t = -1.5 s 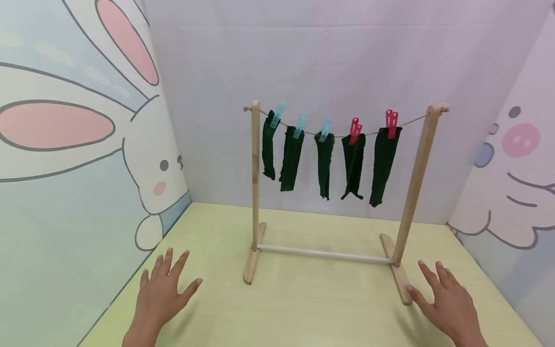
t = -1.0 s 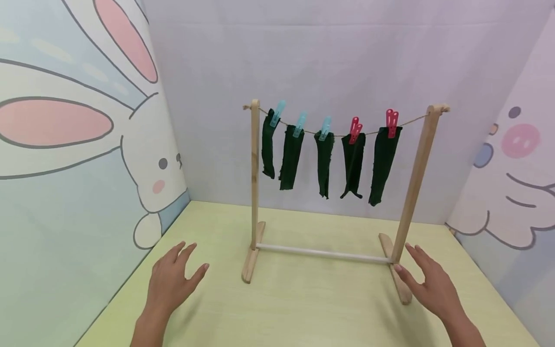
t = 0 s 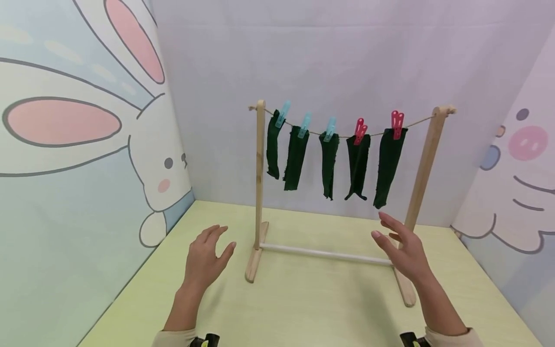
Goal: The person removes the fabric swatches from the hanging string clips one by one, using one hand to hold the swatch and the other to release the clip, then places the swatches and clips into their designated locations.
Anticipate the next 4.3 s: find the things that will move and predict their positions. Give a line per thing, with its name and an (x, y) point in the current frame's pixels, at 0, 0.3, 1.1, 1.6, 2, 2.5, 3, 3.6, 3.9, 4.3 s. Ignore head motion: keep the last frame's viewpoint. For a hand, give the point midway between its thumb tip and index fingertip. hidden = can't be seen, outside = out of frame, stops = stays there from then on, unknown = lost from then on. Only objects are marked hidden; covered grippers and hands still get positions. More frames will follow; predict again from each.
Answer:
left hand: (228, 239) (236, 233) (251, 216) (262, 206) (269, 195) (273, 184) (276, 178) (272, 173) (267, 173) (264, 174)
right hand: (381, 225) (374, 220) (352, 205) (344, 195) (338, 182) (337, 160) (341, 139) (332, 111) (325, 102) (308, 97)

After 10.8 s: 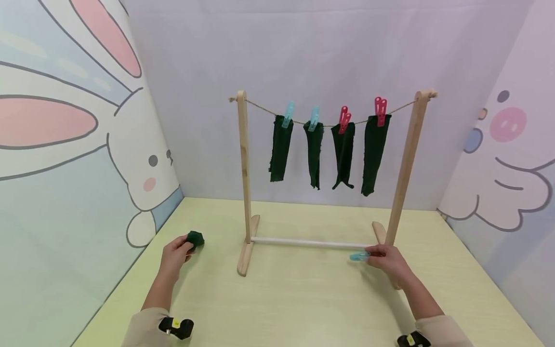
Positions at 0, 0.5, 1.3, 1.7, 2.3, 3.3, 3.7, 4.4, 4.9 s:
dark green fabric swatch: (195, 239) (191, 254) (186, 266) (185, 266) (169, 272) stops
left hand: (187, 241) (174, 264) (166, 291) (164, 291) (177, 280) (197, 247) (214, 236) (239, 216) (252, 201)
right hand: (370, 258) (375, 262) (374, 266) (374, 261) (383, 248) (382, 226) (371, 217) (359, 195) (357, 169)

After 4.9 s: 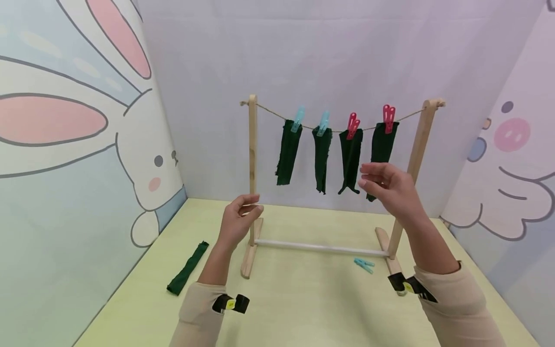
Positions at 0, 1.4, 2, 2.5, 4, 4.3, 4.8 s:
dark green fabric swatch: (288, 153) (288, 153) (288, 156) (285, 158) (272, 202) (271, 206) (262, 215)
light blue clothespin: (297, 120) (297, 120) (297, 120) (296, 123) (315, 110) (319, 113) (326, 141)
left hand: (259, 203) (279, 177) (280, 186) (276, 187) (272, 195) (268, 199) (259, 209)
right hand: (365, 174) (334, 115) (313, 106) (300, 108) (322, 102) (330, 105) (340, 136)

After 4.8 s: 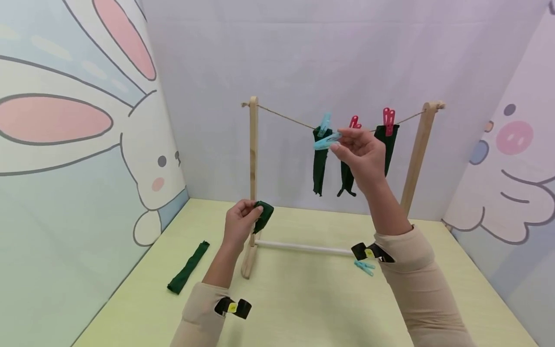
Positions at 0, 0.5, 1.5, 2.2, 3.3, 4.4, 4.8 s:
dark green fabric swatch: (263, 215) (258, 221) (232, 229) (224, 235) (220, 255) (211, 265) (212, 266)
light blue clothespin: (326, 143) (332, 162) (355, 205) (359, 231) (370, 257) (373, 271) (375, 278)
left hand: (260, 209) (253, 216) (226, 228) (216, 240) (203, 263) (186, 289) (189, 292)
right hand: (339, 137) (345, 159) (367, 205) (371, 234) (382, 265) (385, 280) (389, 283)

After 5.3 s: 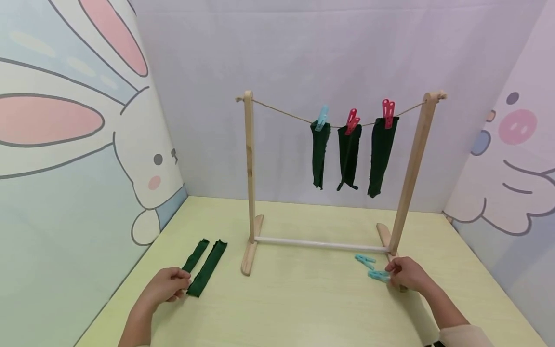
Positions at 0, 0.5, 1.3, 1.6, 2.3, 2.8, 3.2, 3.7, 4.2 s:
left hand: (186, 285) (202, 272) (229, 247) (240, 239) (262, 223) (281, 209) (292, 197) (310, 181) (315, 180)
right hand: (393, 281) (392, 276) (386, 244) (387, 231) (380, 207) (375, 182) (369, 164) (366, 139) (358, 118)

